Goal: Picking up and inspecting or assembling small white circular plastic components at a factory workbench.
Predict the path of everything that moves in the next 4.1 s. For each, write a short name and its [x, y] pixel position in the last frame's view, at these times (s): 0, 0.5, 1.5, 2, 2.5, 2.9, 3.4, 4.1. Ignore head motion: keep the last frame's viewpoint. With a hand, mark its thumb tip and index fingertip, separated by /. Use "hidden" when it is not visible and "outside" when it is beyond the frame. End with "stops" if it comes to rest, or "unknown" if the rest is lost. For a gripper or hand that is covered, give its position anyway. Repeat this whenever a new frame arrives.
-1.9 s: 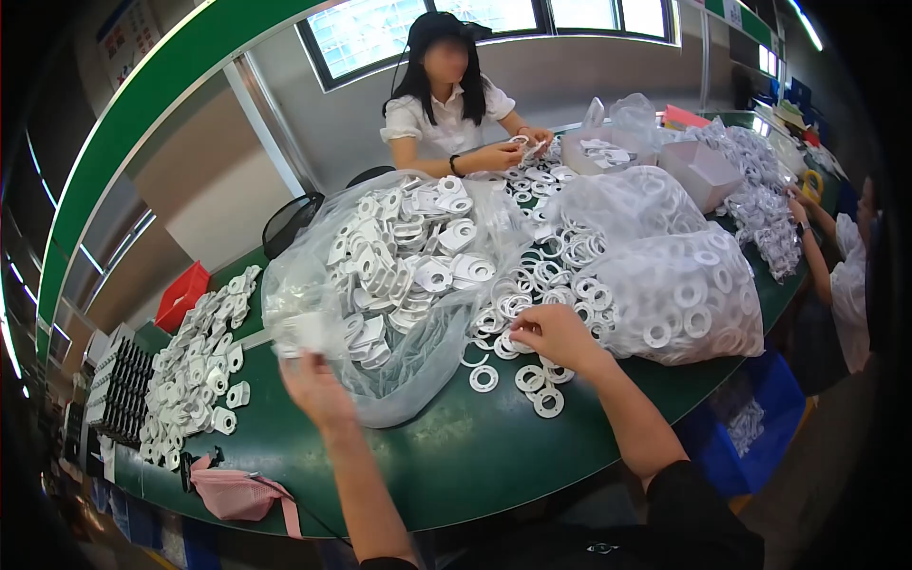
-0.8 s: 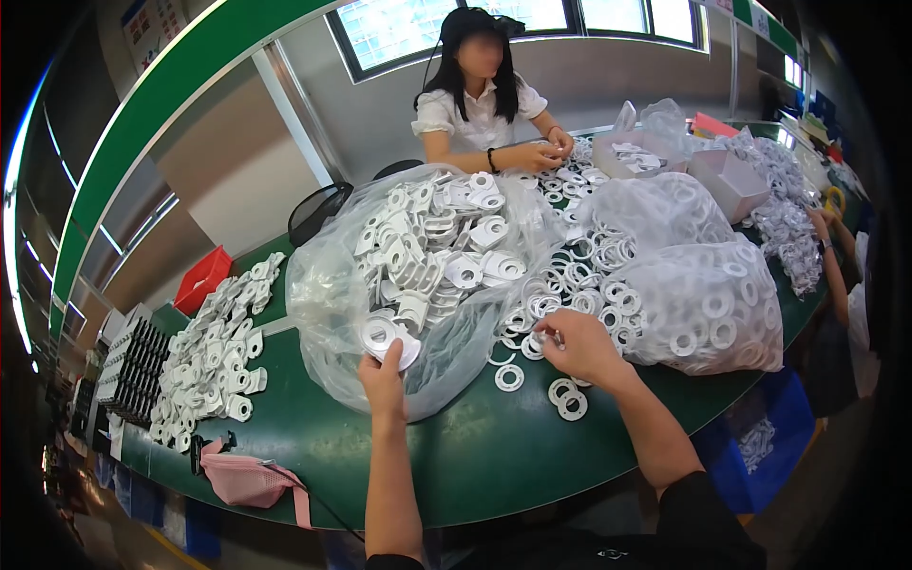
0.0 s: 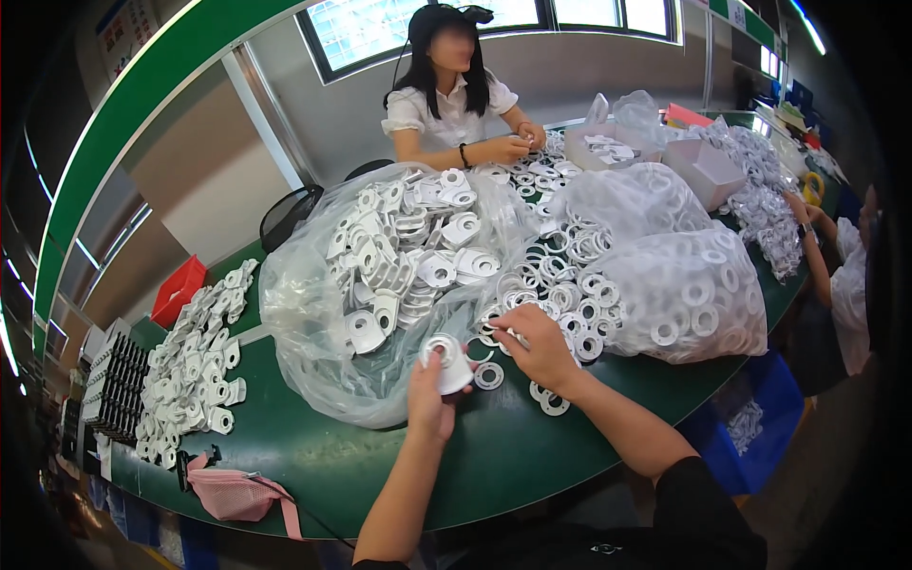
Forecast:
white plastic plate with round hole: [446, 365] [440, 364] [459, 359] [478, 363] [496, 372] [501, 379] [495, 381] [494, 396]
small white plastic ring: [442, 351] [434, 353] [455, 349] [476, 353] [496, 359] [503, 367] [500, 367] [500, 382]
thin white plastic ring: hidden [483, 352] [509, 302] [519, 285] [503, 345] [503, 364] [500, 367] [500, 382]
left hand: [436, 353]/[448, 344] [429, 353]/[441, 346] [466, 369]/[462, 344] [486, 377]/[480, 348] [503, 388]/[498, 354] [504, 389]/[505, 361] [499, 380]/[500, 360] [479, 371]/[485, 383]
right hand: [497, 343]/[494, 333] [507, 363]/[496, 361] [526, 302]/[520, 302] [540, 284]/[534, 287] [508, 327]/[502, 327] [494, 356]/[490, 351] [495, 345]/[489, 343] [491, 362]/[495, 362]

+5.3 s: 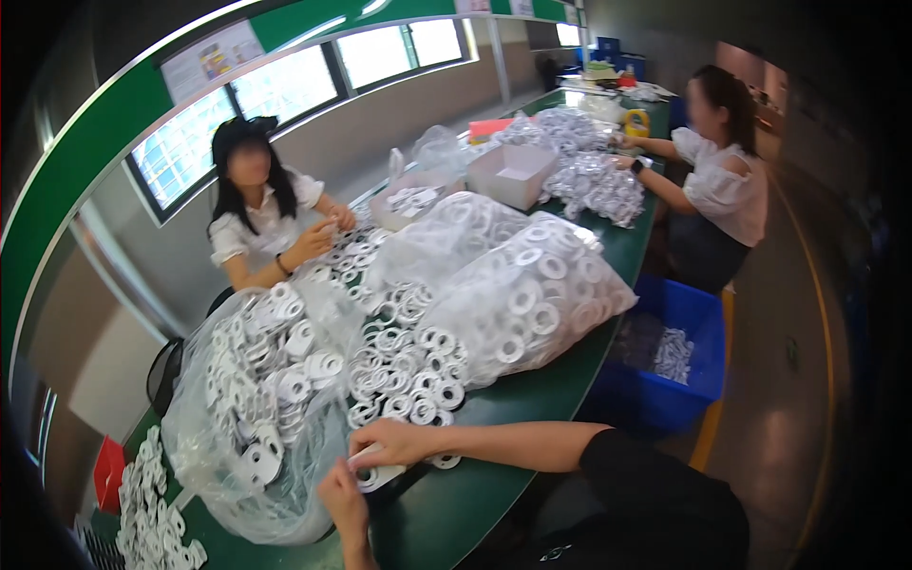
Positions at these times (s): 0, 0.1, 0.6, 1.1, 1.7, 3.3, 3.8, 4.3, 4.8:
white plastic plate with round hole: [375, 469] [365, 468] [359, 447] [358, 440] hidden hidden hidden hidden hidden
white plastic plate with round hole: [259, 465] [259, 465] [259, 465] [259, 465] [259, 465] [344, 466] [352, 461] [342, 462] [354, 459]
small white plastic ring: [365, 472] [354, 467] [353, 444] [345, 435] hidden hidden hidden hidden hidden
thin white plastic ring: [365, 472] [354, 467] [353, 444] [345, 435] hidden hidden hidden hidden hidden
thin white plastic ring: hidden hidden hidden hidden hidden [386, 420] [381, 385] [357, 430] [367, 426]
left hand: [338, 462]/[352, 477] [338, 459]/[350, 471] [364, 462]/[356, 461] [346, 454]/[345, 452] [191, 496]/[185, 489] [340, 460]/[342, 447] [359, 458]/[353, 443] [354, 456]/[341, 447] [369, 461]/[349, 444]
right hand: [356, 467]/[360, 460] [349, 458]/[357, 455] [355, 458]/[362, 437] [368, 408]/[365, 419] [377, 408]/[369, 398] [386, 420]/[381, 412] [379, 382]/[381, 379] [371, 429]/[374, 427] [368, 422]/[367, 421]

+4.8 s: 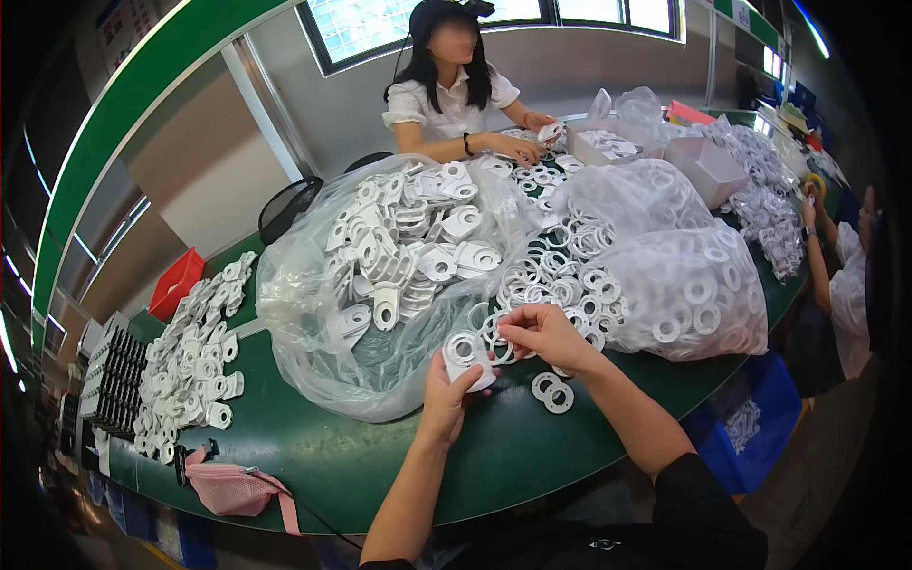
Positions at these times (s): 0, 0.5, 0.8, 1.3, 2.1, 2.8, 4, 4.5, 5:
white plastic plate with round hole: [467, 361] [487, 365] [483, 370] [495, 384] [492, 372] [479, 346] hidden hidden hidden
small white plastic ring: [463, 349] [485, 354] [483, 359] [496, 371] [483, 372] [473, 337] hidden hidden hidden
thin white plastic ring: [497, 335] [488, 350] [483, 356] [496, 371] [483, 372] [473, 337] hidden hidden hidden
left hand: [481, 369]/[467, 344] [489, 381]/[485, 345] [488, 371]/[486, 348] [483, 368]/[488, 368] [462, 359]/[480, 364] [482, 362]/[476, 350] [319, 276]/[305, 260] [366, 265]/[340, 266] [415, 325]/[394, 306]
right hand: [501, 332]/[498, 330] [494, 341]/[494, 337] [492, 348]/[494, 339] [491, 354]/[491, 353] [491, 347]/[488, 346] [493, 335]/[491, 337] [501, 342]/[496, 331] [501, 339]/[495, 330] [520, 339]/[521, 330]

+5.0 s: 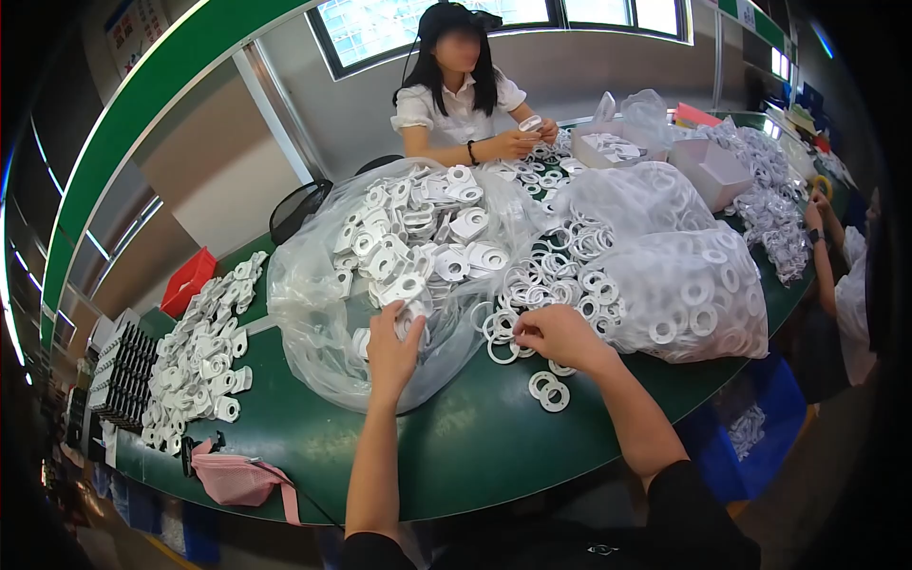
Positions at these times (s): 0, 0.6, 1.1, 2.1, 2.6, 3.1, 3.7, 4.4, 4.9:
white plastic plate with round hole: [403, 322] [451, 364] [457, 360] [455, 361] [461, 361] [483, 366] [493, 375] stops
small white plastic ring: [524, 339] [535, 330] [462, 358] [449, 352] [456, 352] [481, 355] [496, 364] stops
thin white plastic ring: hidden hidden hidden [508, 327] [497, 336] [495, 340] [496, 361] [496, 367] [495, 369]
left hand: [418, 324]/[398, 306] [445, 352]/[430, 331] [448, 356]/[457, 333] [451, 351]/[460, 346] [470, 363]/[471, 346] [492, 380]/[490, 350] [496, 382]/[501, 359] [497, 386]/[498, 366] [493, 380]/[498, 369]
right hand: [520, 339]/[521, 330] [534, 341]/[544, 335] [479, 383]/[472, 367] [518, 327]/[523, 320] [511, 331]/[513, 327] [502, 333]/[501, 326] [497, 357]/[489, 349] [494, 353]/[491, 351] [492, 356]/[496, 353]

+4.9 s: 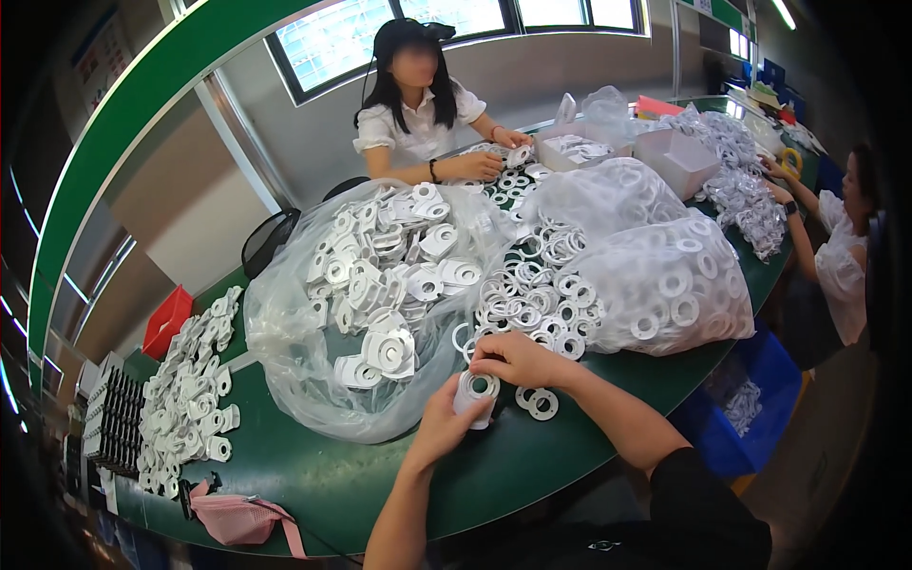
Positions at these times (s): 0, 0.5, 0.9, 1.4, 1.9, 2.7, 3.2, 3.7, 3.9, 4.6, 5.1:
white plastic plate with round hole: [476, 396] [471, 383] [479, 384] [486, 388] [463, 373] [277, 338] [218, 463] stops
white plastic plate with round hole: [389, 351] [389, 351] [389, 351] [389, 351] [389, 351] [389, 351] [387, 354] [384, 358] [461, 386] [443, 381] [455, 379]
small white plastic ring: [480, 383] [465, 371] [471, 384] [477, 389] [451, 366] [275, 332] hidden hidden hidden hidden hidden
thin white plastic ring: [480, 383] [465, 371] [471, 384] [477, 389] [451, 366] [275, 332] hidden hidden hidden hidden hidden
small white plastic ring: hidden hidden hidden hidden hidden hidden [537, 353] [492, 317] [454, 371] [439, 368] [453, 367]
thin white plastic ring: hidden hidden hidden hidden hidden hidden hidden hidden hidden [479, 343] [519, 317]
left hand: [480, 395]/[484, 383] [456, 378]/[466, 379] [447, 375]/[467, 375] [464, 381]/[474, 387] [462, 376]/[452, 366] [267, 356]/[272, 344] [402, 362]/[378, 330] [397, 360]/[386, 366] [447, 380]/[449, 370] [436, 372]/[445, 364] [464, 383]/[461, 363]
right hand: [476, 371]/[480, 368] [470, 350]/[466, 355] [471, 364]/[465, 364] [474, 374]/[472, 372] [465, 358]/[467, 364] [511, 326]/[514, 321] [538, 369]/[535, 341] [492, 331]/[492, 312] [474, 377]/[464, 369] [495, 339]/[496, 329] [521, 302]/[514, 289]

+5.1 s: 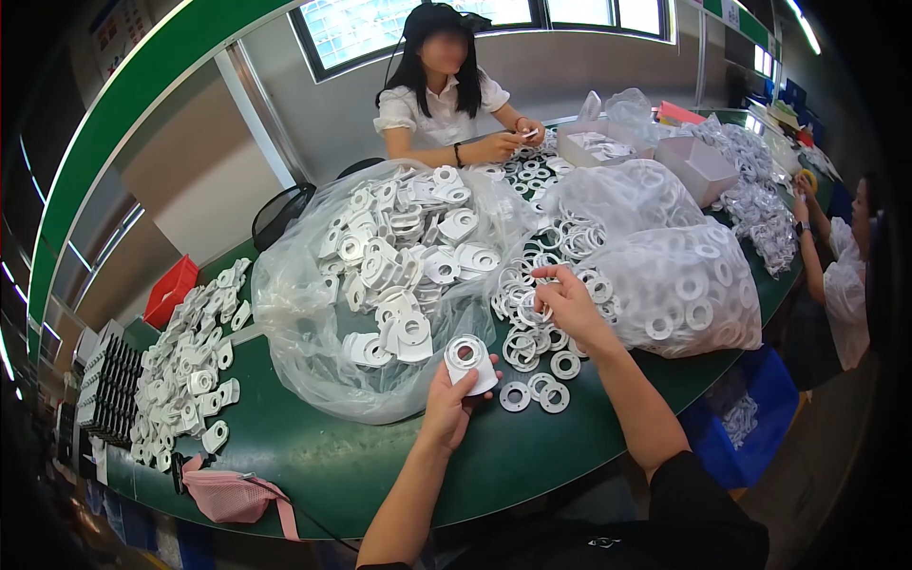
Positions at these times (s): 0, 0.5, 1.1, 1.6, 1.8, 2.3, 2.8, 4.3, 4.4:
white plastic plate with round hole: [470, 363] [466, 363] [462, 360] [486, 372] [487, 377] [487, 376] [487, 389] [482, 352] [487, 355]
small white plastic ring: [466, 352] [462, 352] [459, 349] [486, 360] [487, 363] [496, 365] [498, 372] [477, 343] [481, 345]
thin white plastic ring: [536, 306] [507, 322] [488, 352] [486, 358] [487, 363] [496, 365] [498, 372] [477, 343] [481, 345]
left hand: [476, 369]/[474, 349] [477, 371]/[469, 347] [482, 368]/[459, 346] [497, 386]/[488, 351] [492, 377]/[487, 350] [502, 379]/[494, 355] [484, 363]/[485, 372] [486, 366]/[477, 354] [492, 370]/[480, 357]
right hand: [539, 291]/[532, 279] [513, 317]/[503, 303] [488, 346]/[484, 333] [488, 351]/[479, 341] [489, 352]/[478, 342] [499, 347]/[495, 348] [494, 354]/[500, 356] [486, 334]/[489, 340] [486, 336]/[494, 342]

